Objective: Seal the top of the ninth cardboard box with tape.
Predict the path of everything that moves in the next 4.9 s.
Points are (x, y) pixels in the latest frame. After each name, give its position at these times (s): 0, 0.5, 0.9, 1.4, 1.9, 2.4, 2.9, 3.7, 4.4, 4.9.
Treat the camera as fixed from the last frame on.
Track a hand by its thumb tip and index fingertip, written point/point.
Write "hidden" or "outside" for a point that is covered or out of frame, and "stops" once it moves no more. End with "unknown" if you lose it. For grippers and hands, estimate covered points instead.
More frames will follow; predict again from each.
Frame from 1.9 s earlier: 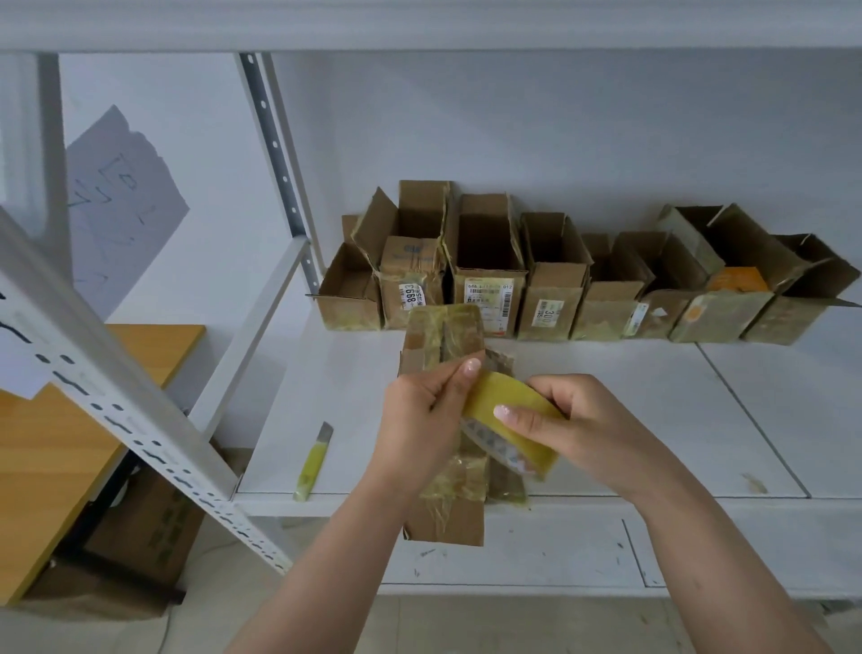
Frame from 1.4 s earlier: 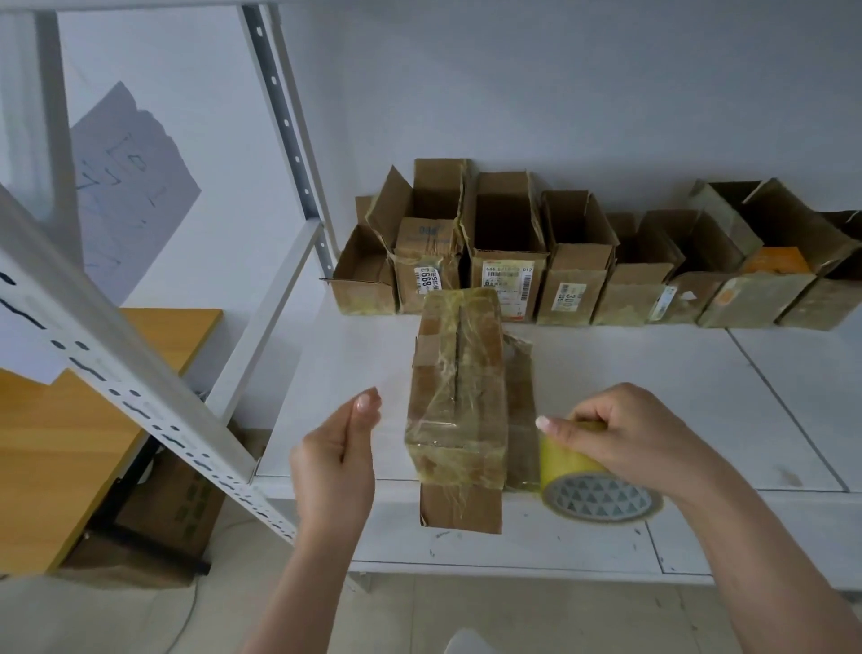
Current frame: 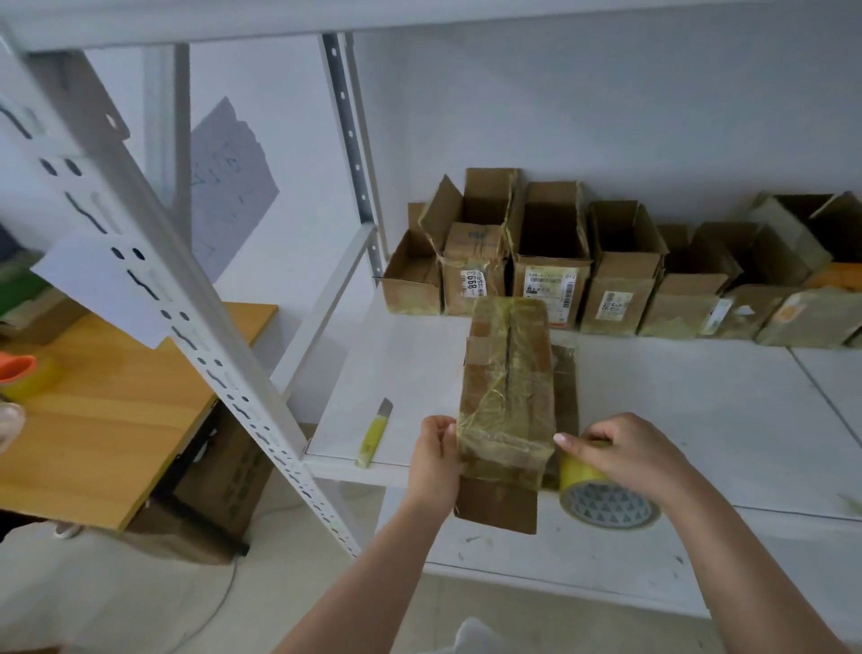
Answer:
narrow brown cardboard box with yellowish tape: (509, 409) (509, 409) (509, 409) (509, 409) (509, 409) (509, 409) (514, 392) (503, 392) stops
roll of yellow packing tape: (606, 490) (599, 498) (601, 496) (635, 492) (678, 508) (664, 535) (708, 484) (684, 415) (638, 412) (647, 409)
yellow utility knife: (374, 433) (384, 420) (561, 370) (568, 393) (601, 438) (576, 393) (581, 387) (605, 368) (400, 409) (382, 410)
left hand: (447, 428)/(458, 428) (361, 431)/(364, 407) (553, 369)/(554, 404) (561, 393)/(557, 426) (590, 431)/(558, 453) (581, 436)/(554, 419) (596, 419)/(565, 393) (604, 389)/(603, 407) (422, 390)/(415, 368) (491, 456)/(496, 403)
right hand: (549, 432)/(594, 468) (565, 431)/(616, 466) (581, 434)/(602, 471) (609, 452)/(605, 433) (617, 450)/(628, 456) (612, 462)/(624, 479) (675, 420)/(686, 435) (669, 382)/(686, 360) (596, 392)/(612, 380) (513, 467)/(525, 396)

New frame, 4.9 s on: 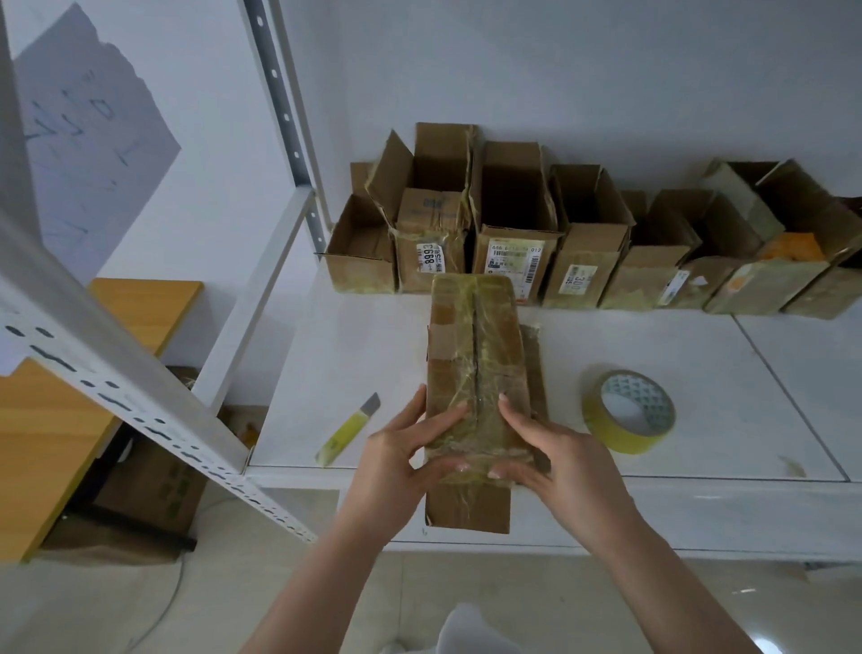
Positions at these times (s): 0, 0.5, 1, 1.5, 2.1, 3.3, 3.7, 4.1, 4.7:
narrow brown cardboard box with yellowish tape: (475, 395) (479, 383) (497, 387) (508, 404) (495, 392) (484, 399) (459, 404) (472, 410) outside
left hand: (464, 460)/(467, 401) (421, 378)/(430, 330) (460, 360)/(465, 327) (436, 367)/(452, 336) (457, 388)/(454, 345) (423, 404)/(430, 373) (440, 405)/(423, 413) (404, 410)/(407, 428) outside
right hand: (489, 473)/(497, 389) (520, 440)/(522, 362) (548, 399)/(581, 410) (602, 378)/(564, 302) (559, 394)/(555, 328) (544, 414)/(530, 417) (484, 416)/(528, 384) (555, 446)/(582, 497) outside

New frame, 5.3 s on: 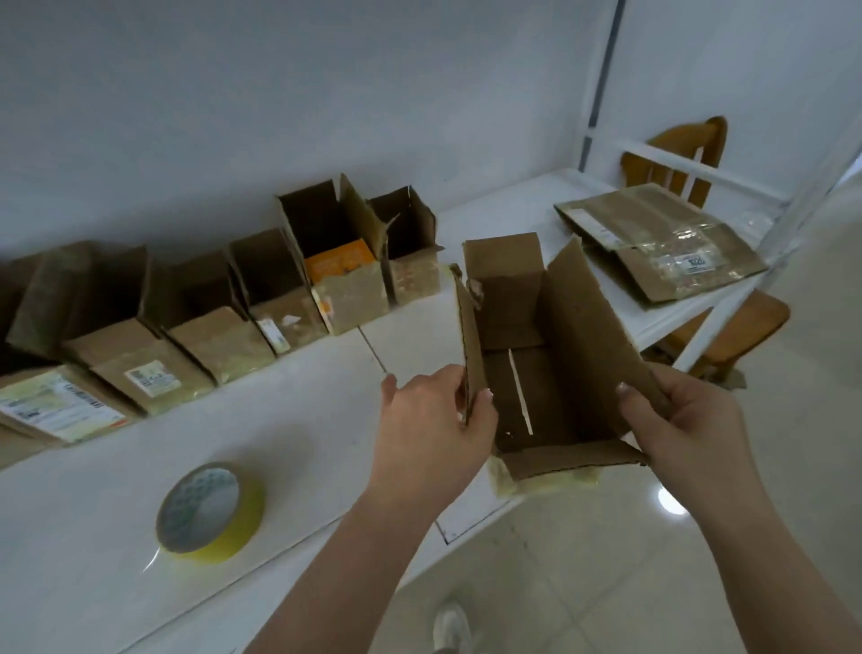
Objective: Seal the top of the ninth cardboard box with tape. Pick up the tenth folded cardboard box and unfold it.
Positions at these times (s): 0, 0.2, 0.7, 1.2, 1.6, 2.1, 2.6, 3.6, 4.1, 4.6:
narrow brown cardboard box with yellowish tape: (550, 364) (543, 290) (520, 245) (474, 223) (451, 214) (458, 215) stops
brown Eiio printed cardboard box: (660, 243) (660, 243) (660, 243) (660, 243) (660, 243) (660, 243) (658, 242) (652, 256) (656, 167) (642, 202)
left hand: (480, 377)/(472, 403) (491, 311)/(474, 328) (451, 254)/(442, 241) (403, 267)/(411, 246) (402, 273)/(406, 249) (506, 227)/(492, 199) (640, 266)/(627, 239) (618, 227)/(597, 218) (600, 206)/(566, 185) (569, 217)/(533, 222)
right hand: (617, 381)/(607, 404) (612, 308)/(596, 311) (565, 247)/(563, 256) (507, 222)/(502, 216) (487, 212)/(481, 207) (540, 217)/(543, 200) (698, 259)/(703, 244) (698, 281)/(677, 251) (755, 151)/(747, 148) (771, 149)/(760, 146)

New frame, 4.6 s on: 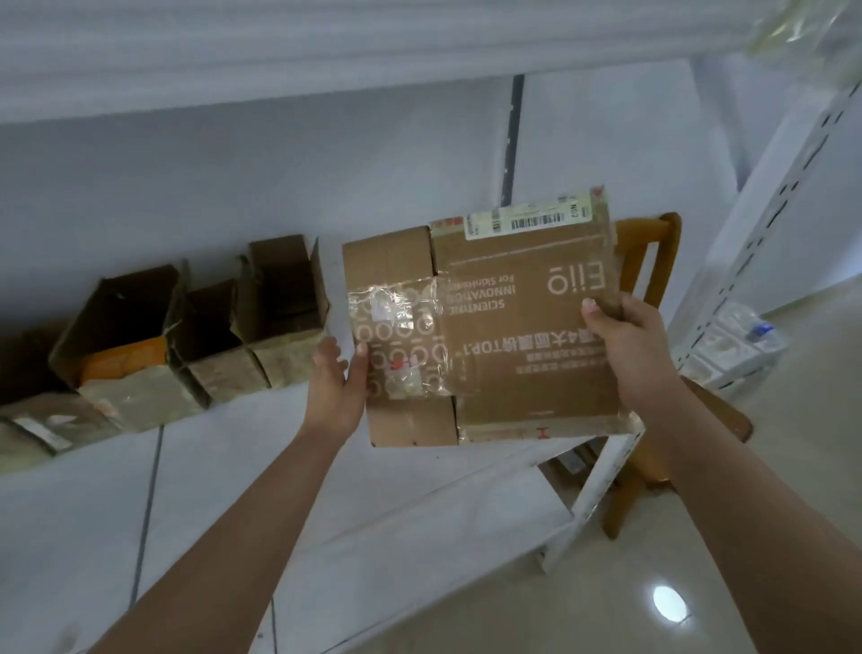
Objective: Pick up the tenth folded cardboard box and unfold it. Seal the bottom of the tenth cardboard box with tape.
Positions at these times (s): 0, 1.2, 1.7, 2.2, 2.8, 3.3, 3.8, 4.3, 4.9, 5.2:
brown Eiio printed cardboard box: (488, 324) outside outside outside outside outside outside outside outside outside
left hand: (361, 344)/(343, 339) outside outside outside outside outside outside outside outside outside
right hand: (583, 297)/(573, 291) (19, 488)/(16, 512) outside outside outside outside outside outside outside outside

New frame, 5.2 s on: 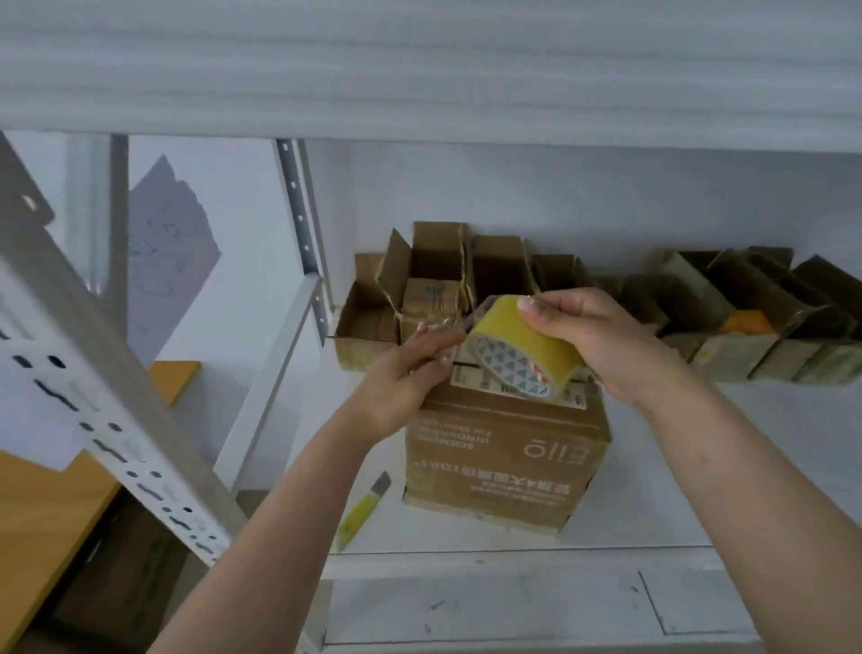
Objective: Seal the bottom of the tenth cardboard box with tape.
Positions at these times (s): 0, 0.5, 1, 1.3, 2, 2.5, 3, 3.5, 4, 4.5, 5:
roll of yellow packing tape: (525, 347) (518, 347) (543, 356) (513, 347) (503, 351) (505, 344) (575, 357) (643, 363) (622, 453) stops
yellow utility knife: (362, 511) (362, 511) (362, 511) (362, 511) (362, 511) (362, 511) (362, 511) (362, 511) (362, 511) (362, 511) (355, 480)
left hand: (451, 353)/(468, 333) (459, 305)/(477, 320) (399, 314)/(427, 334) (385, 341)/(405, 352) (407, 361)/(417, 403) (517, 408)/(480, 317) (511, 423)/(469, 326) (518, 424)/(477, 330) (517, 422)/(476, 330) (393, 347)/(403, 346) (342, 487)/(348, 504)
right hand: (517, 305)/(495, 323) (513, 314)/(489, 341) (492, 305)/(504, 328) (487, 271)/(509, 321) (478, 277)/(492, 328) (490, 259)/(503, 329) (550, 295)/(556, 332) (642, 298)/(643, 335) (615, 400)/(619, 431) (610, 396)/(619, 427) (605, 393)/(614, 426)

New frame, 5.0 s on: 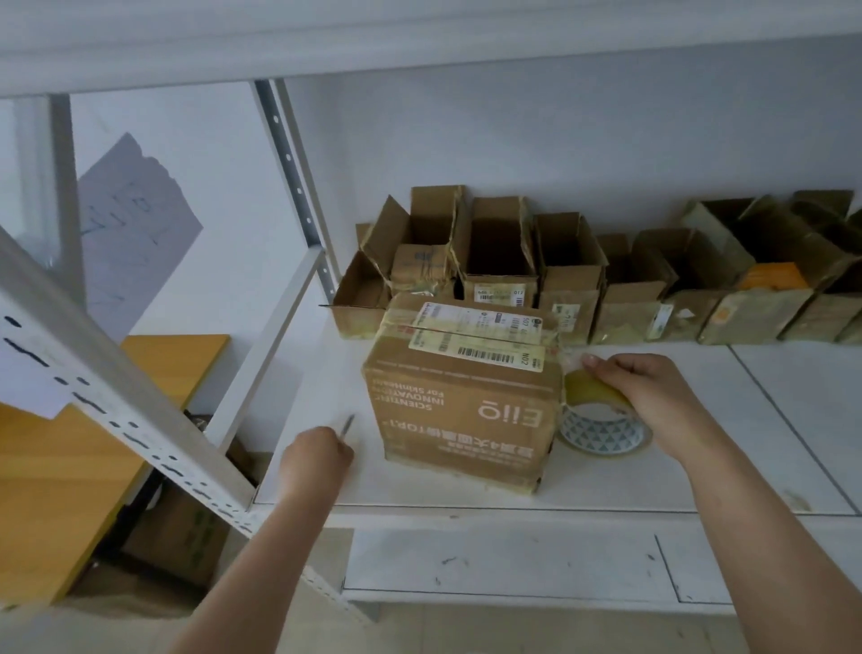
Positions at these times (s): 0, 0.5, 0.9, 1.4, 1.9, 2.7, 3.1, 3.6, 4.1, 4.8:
roll of yellow packing tape: (603, 413) (603, 414) (616, 436) (649, 429) (657, 429) (649, 434) (630, 414) (570, 389) (597, 392) (650, 434)
yellow utility knife: (339, 438) (567, 281) (578, 306) (644, 341) (625, 355) (595, 312) (541, 352) (459, 348) (528, 290) (317, 340)
brown Eiio printed cardboard box: (465, 391) (465, 391) (465, 391) (465, 391) (465, 391) (462, 383) (470, 372) (445, 393) stops
left hand: (330, 445)/(335, 460) (560, 275)/(564, 316) (566, 296)/(570, 341) (629, 327)/(596, 355) (592, 340)/(568, 361) (552, 364)/(549, 306) (512, 393)/(562, 318) (473, 364)/(498, 341) (606, 311)/(574, 330) (363, 323)/(355, 359)
right hand: (578, 354)/(594, 389) (607, 350)/(590, 366) (591, 389)/(586, 383) (630, 368)/(630, 378) (633, 359)/(644, 378) (651, 362)/(653, 382) (635, 345)/(634, 361) (561, 320)/(560, 334) (585, 312)/(577, 318) (597, 362)/(608, 352)

